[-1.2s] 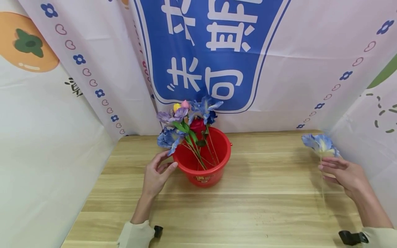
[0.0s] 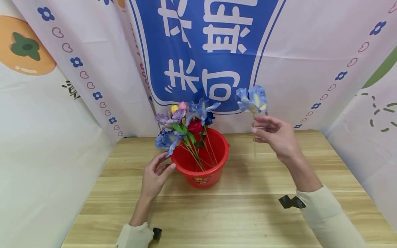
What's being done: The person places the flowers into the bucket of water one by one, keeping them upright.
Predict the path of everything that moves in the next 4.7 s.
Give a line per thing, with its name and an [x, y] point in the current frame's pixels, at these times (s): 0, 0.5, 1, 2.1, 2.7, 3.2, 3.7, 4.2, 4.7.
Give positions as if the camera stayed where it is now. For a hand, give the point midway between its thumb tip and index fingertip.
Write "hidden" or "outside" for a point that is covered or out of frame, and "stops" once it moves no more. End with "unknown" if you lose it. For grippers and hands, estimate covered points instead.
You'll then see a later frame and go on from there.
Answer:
light blue iris flower: [254, 108] [238, 102] [222, 98] [185, 110] [184, 121] [185, 125] [187, 132] stops
right hand: [247, 126] [233, 119] [217, 116] [184, 123] [181, 135] [184, 139] [191, 139] [194, 138] [200, 135]

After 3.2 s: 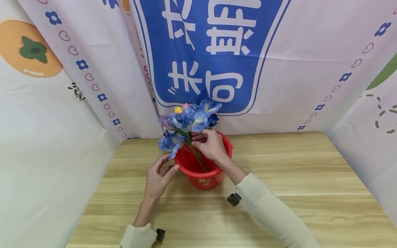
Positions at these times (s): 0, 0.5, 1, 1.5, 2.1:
light blue iris flower: [189, 126] [190, 133] stops
right hand: [187, 140] [195, 141] [198, 139] [203, 136] [221, 135]

